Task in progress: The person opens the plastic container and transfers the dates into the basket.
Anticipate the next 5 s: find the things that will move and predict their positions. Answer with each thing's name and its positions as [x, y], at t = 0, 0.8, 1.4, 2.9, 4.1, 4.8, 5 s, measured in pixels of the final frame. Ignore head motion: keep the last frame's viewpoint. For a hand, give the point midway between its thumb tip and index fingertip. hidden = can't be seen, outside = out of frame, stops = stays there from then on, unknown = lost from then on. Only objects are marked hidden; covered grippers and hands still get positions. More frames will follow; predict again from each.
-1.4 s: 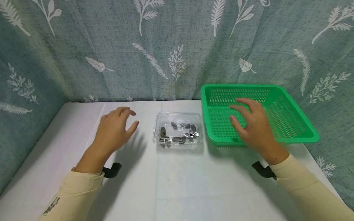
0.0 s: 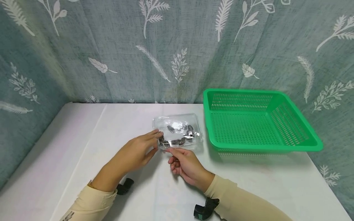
left hand: [152, 150] [150, 148] [152, 147] [148, 146] [151, 145] [158, 143] [163, 144]
right hand: [163, 150] [164, 150] [163, 150] [162, 149] [162, 149] [180, 150] [182, 148]

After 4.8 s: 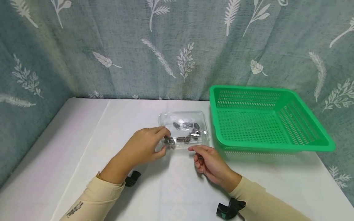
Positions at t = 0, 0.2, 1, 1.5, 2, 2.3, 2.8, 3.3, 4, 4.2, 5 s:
left hand: [163, 141] [168, 141] [191, 140] [189, 139] [186, 124] [168, 110] [158, 109] [156, 108] [159, 118] [159, 121] [159, 122]
right hand: [185, 148] [188, 146] [190, 146] [188, 146] [187, 146] [187, 146] [185, 148] [184, 149] [183, 151] [184, 150] [182, 157]

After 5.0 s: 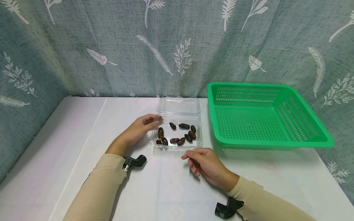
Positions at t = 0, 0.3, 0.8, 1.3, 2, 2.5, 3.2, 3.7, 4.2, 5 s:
small reddish-brown date: [174, 141] [174, 141] [174, 141] [174, 141] [174, 144] [175, 144] [173, 139] [169, 135] [182, 118] [211, 118]
right hand: [179, 156] [175, 153] [162, 130] [165, 137] [168, 142] [169, 145] [166, 140] [163, 135] [176, 120] [206, 120]

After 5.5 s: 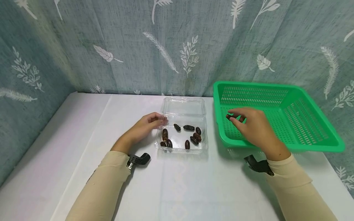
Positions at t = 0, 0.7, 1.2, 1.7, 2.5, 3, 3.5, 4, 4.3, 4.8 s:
small reddish-brown date: [229, 117] [229, 134] stops
right hand: [223, 116] [221, 133] [221, 134] [220, 124] [181, 130] [164, 134] [164, 140] [166, 141] stops

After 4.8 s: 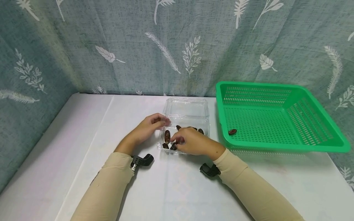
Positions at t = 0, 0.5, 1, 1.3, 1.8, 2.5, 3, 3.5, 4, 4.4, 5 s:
dark brown date: [174, 147] [174, 147] [175, 143] [176, 136] [179, 124] [225, 115] [234, 120] [231, 128] [231, 129] [231, 127] [231, 125]
right hand: [170, 144] [172, 145] [173, 143] [173, 136] [177, 125] [222, 116] [231, 120] [227, 127] [226, 129] [227, 125] [215, 116]

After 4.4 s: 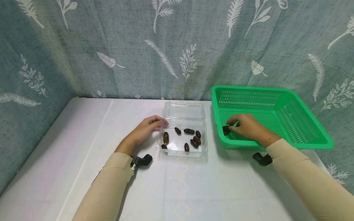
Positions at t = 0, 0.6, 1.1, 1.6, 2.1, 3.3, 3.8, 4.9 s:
long brown date: [166, 138] [166, 138] [166, 138] [166, 138] [166, 138] [167, 136] [169, 135] [174, 131]
right hand: [222, 126] [210, 117] [179, 129] [166, 133] [161, 135] [163, 136] [164, 136] [169, 131]

